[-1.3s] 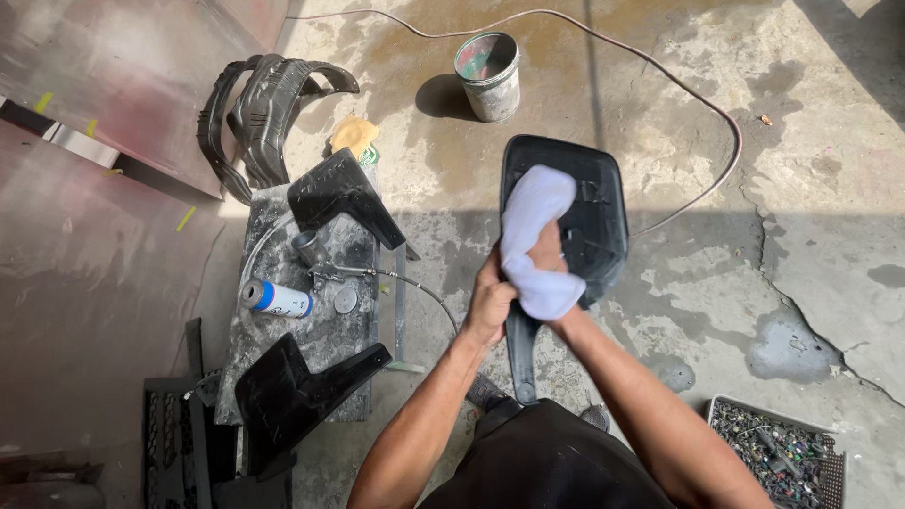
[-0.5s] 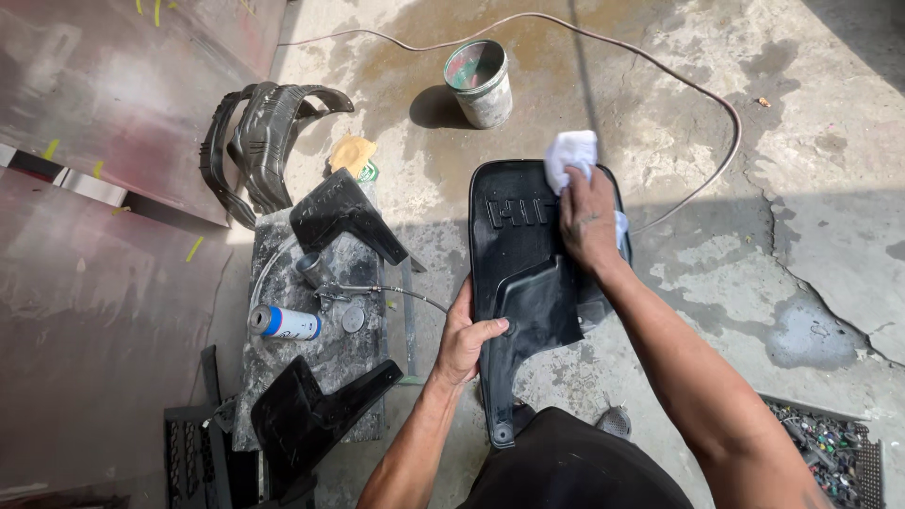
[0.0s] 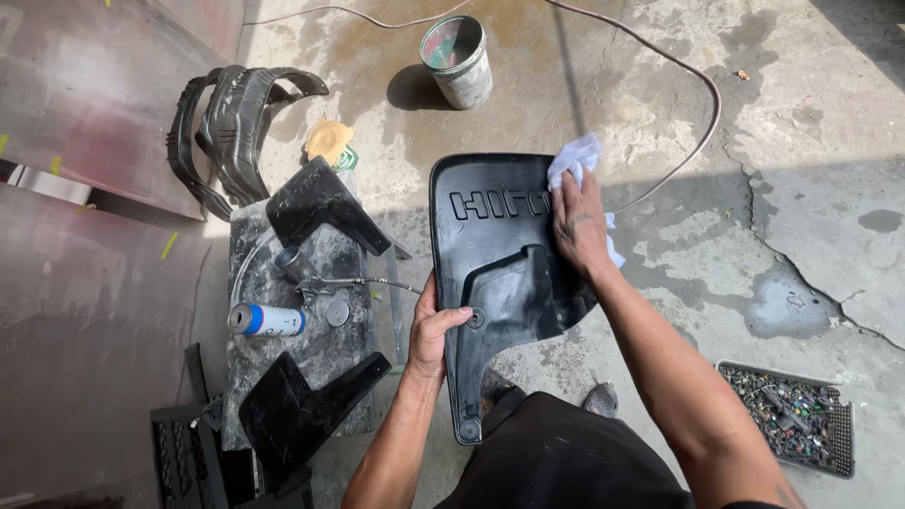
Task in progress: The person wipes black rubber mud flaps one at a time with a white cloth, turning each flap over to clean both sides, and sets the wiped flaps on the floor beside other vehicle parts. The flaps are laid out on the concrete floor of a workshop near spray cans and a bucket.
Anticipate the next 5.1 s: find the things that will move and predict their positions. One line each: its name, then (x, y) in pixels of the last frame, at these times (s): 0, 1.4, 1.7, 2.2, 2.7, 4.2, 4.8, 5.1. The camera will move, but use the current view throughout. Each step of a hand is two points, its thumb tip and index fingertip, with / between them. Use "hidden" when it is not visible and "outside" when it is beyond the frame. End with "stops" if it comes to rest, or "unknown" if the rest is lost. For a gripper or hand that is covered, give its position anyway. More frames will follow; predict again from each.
black rounded Hilux mud flap: (509, 262) (454, 195) (449, 198) (449, 243) (480, 266) (460, 187) (472, 247) (454, 215)
white cloth: (575, 164) (526, 200) (523, 200) (537, 163) (443, 163) (448, 271) (520, 190) (526, 242)
left hand: (467, 310)/(467, 258) (426, 252)/(419, 234) (424, 267)/(417, 250) (430, 302)/(424, 280) (441, 317)/(437, 286) (404, 230)/(424, 224) (439, 294)/(440, 273) (430, 268)/(427, 247)
right hand: (561, 186)/(568, 166) (528, 203)/(521, 180) (519, 220)/(519, 210) (517, 191)/(514, 175) (456, 195)/(442, 174) (454, 320)/(429, 290) (516, 164)/(514, 137) (533, 245)/(531, 226)

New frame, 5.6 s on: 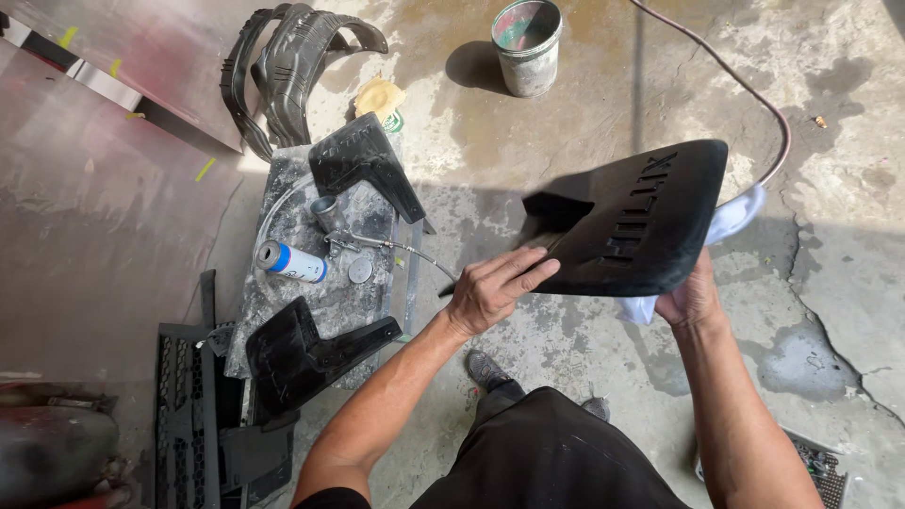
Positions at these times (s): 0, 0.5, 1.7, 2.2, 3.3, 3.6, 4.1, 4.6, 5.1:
black rounded Hilux mud flap: (615, 229) (583, 248) (562, 262) (590, 317) (559, 251) (550, 252) (547, 275) (532, 264) (533, 239)
white cloth: (724, 223) (689, 277) (583, 201) (523, 182) (570, 198) (568, 189) (564, 166) (629, 166) (573, 219)
left hand: (512, 275)/(554, 261) (512, 283)/(541, 273) (523, 254)/(529, 254) (549, 309)/(559, 283) (512, 255)/(513, 238) (490, 263)/(490, 242) (498, 278)/(500, 251) (504, 290)/(499, 255) (504, 268)/(507, 249)
right hand: (678, 226)/(639, 219) (671, 278)/(657, 260) (545, 269)/(541, 219) (507, 218)/(486, 184) (560, 246)/(563, 208) (570, 237)/(566, 206) (569, 215)/(559, 180) (624, 182)/(619, 175) (562, 252)/(567, 217)

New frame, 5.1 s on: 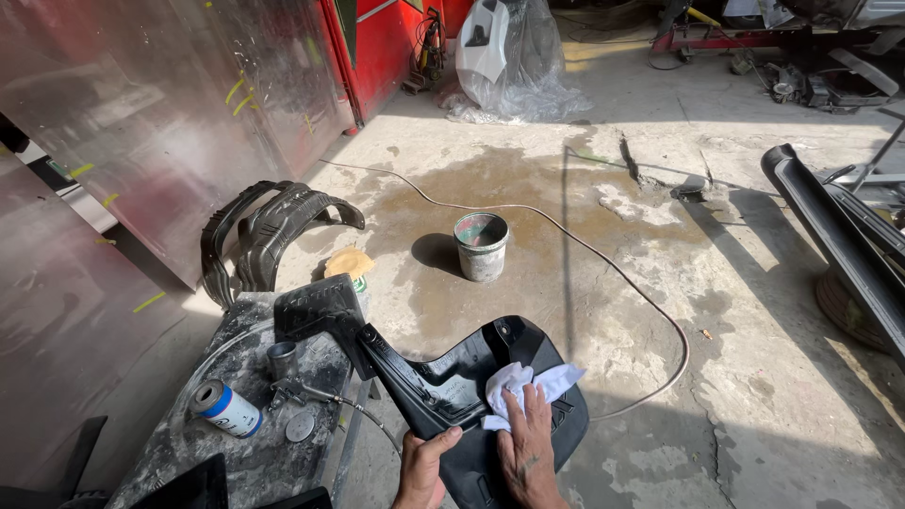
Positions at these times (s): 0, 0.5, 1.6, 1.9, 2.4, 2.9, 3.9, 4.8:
black rounded Hilux mud flap: (488, 403) (482, 411) (459, 365) (460, 332) (515, 369) (476, 369) (458, 393) (367, 326)
white cloth: (523, 387) (553, 343) (555, 352) (491, 439) (617, 360) (571, 359) outside (458, 444)
left hand: (459, 431)/(462, 411) (453, 432)/(451, 398) (422, 401)/(430, 388) (431, 378)/(436, 366) (502, 478)/(526, 453) outside/(499, 494) (487, 441)/(493, 445) (398, 371)/(404, 373)
right hand: (513, 419)/(518, 385) (542, 369)/(555, 335) (543, 365)/(557, 340) (504, 418)/(506, 405) (617, 365)/(613, 347) (562, 378)/(571, 352) outside (443, 431)/(439, 429)

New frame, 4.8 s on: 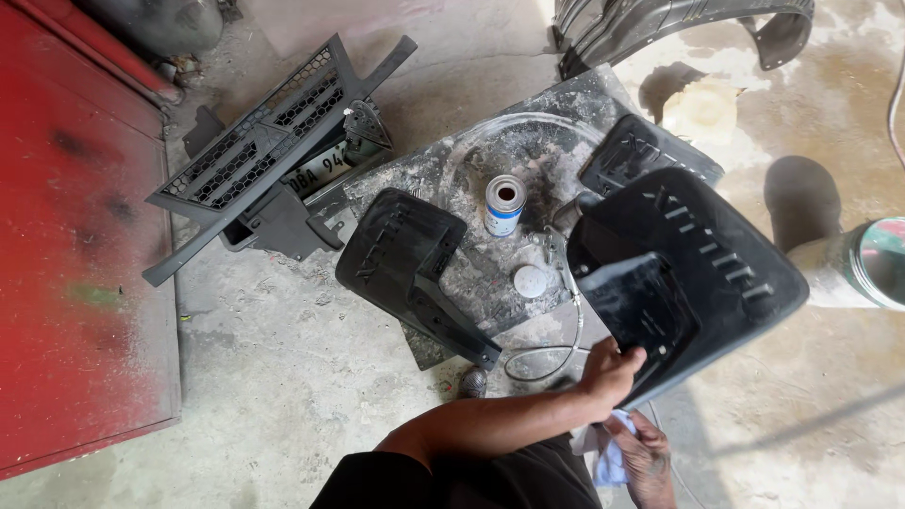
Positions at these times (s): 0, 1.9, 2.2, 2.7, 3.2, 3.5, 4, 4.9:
black rounded Hilux mud flap: (676, 280) (513, 138) stops
white cloth: (608, 447) hidden hidden (486, 424) (364, 356) (372, 311) (375, 186) (394, 187)
left hand: (645, 348)/(644, 351) (521, 298)/(523, 289) (356, 452)/(348, 453) (383, 493)/(384, 489) (178, 417)/(185, 413) (226, 359)/(232, 356) (205, 351)/(212, 352) (211, 289)/(218, 291)
right hand: (610, 424)/(607, 411) (595, 359)/(591, 354) (567, 371)/(561, 366) (476, 425)/(472, 421) (353, 347)/(349, 342) (368, 306)/(361, 292) (372, 158)/(376, 156) (394, 163)/(400, 162)

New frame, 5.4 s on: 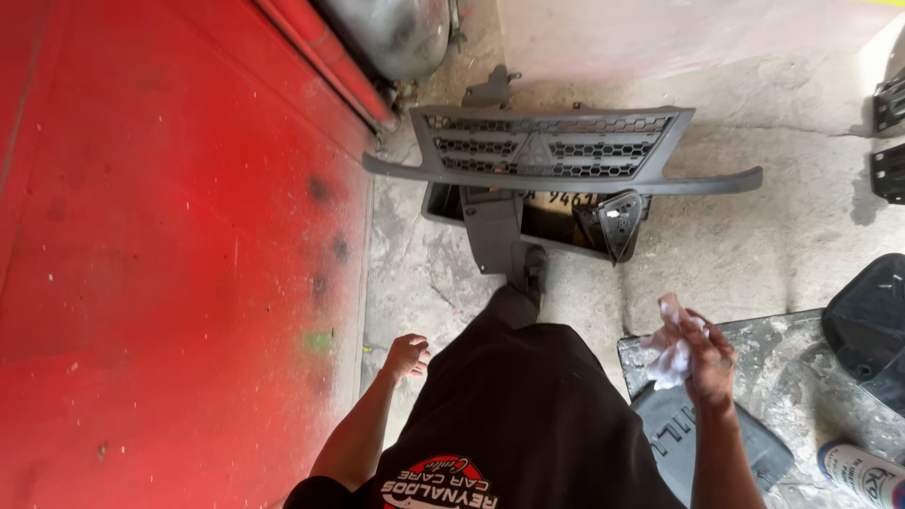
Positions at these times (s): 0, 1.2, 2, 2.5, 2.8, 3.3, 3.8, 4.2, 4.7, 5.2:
white cloth: (669, 346) (720, 381) (575, 279) (607, 344) (580, 304) (562, 356) (570, 448) (561, 485) outside (694, 441)
black long-armed Hilux mud flap: (693, 441) (693, 441) (693, 441) (693, 441) (693, 441) (693, 441) (694, 482) outside (603, 446) (638, 419)
left hand: (427, 343)/(428, 339) (467, 295)/(469, 294) (393, 221)/(396, 225) (465, 210)/(468, 214) (493, 206)/(499, 208) (562, 359)/(564, 387) (508, 321)/(515, 316) (575, 362)/(597, 357) (593, 401)/(600, 415) (604, 399)/(610, 411)
right hand: (688, 323)/(682, 311) (740, 357)/(743, 342) (583, 261)/(590, 257) (626, 297)/(631, 300) (596, 287)/(601, 284) (541, 367)/(563, 364) (602, 447)/(601, 447) (592, 495)/(580, 480) outside (656, 427)/(667, 435)

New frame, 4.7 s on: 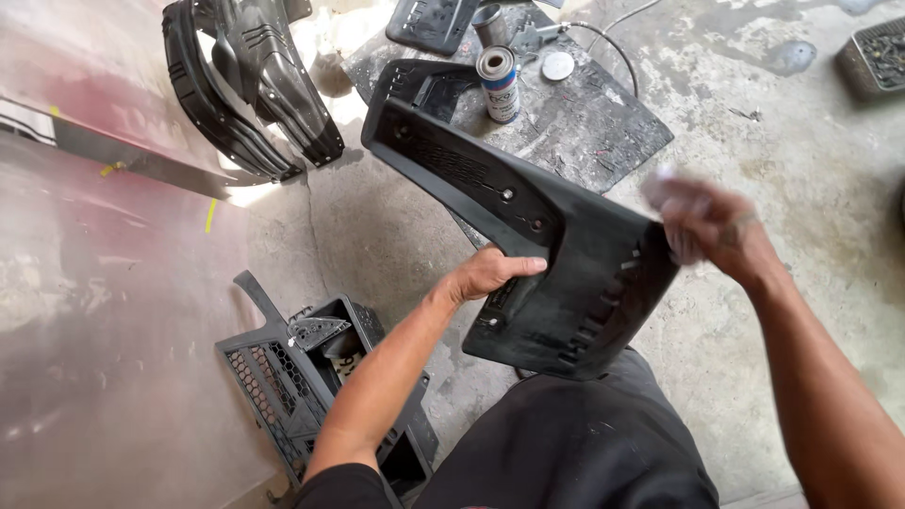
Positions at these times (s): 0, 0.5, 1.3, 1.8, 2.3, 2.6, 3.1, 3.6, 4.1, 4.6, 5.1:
white cloth: (667, 205) (524, 192) (509, 256) (561, 182) (520, 234) (531, 227) (528, 234) (542, 227) (537, 220) (539, 243) (553, 247)
black long-armed Hilux mud flap: (559, 247) (523, 229) (496, 197) (494, 254) (470, 245) (465, 248) (463, 244) (459, 239) (452, 231) (443, 231) (444, 234)
left hand: (539, 267)/(550, 257) (532, 260)/(539, 252) (486, 227)/(496, 223) (471, 275)/(469, 263) (459, 272)/(457, 253) (453, 274)/(455, 261) (444, 272)/(443, 257) (446, 272)/(445, 257) (440, 264)/(435, 250) (432, 268)/(430, 254) (431, 269)/(426, 249)
right hand: (666, 211)/(665, 177) (529, 218)/(530, 209) (521, 262)/(520, 251) (544, 192)/(550, 186) (531, 224)/(538, 221) (537, 221)/(545, 221) (539, 244)/(544, 241) (539, 215)/(545, 213) (532, 232)/(538, 230) (535, 230)/(540, 227) (539, 237)/(543, 234)

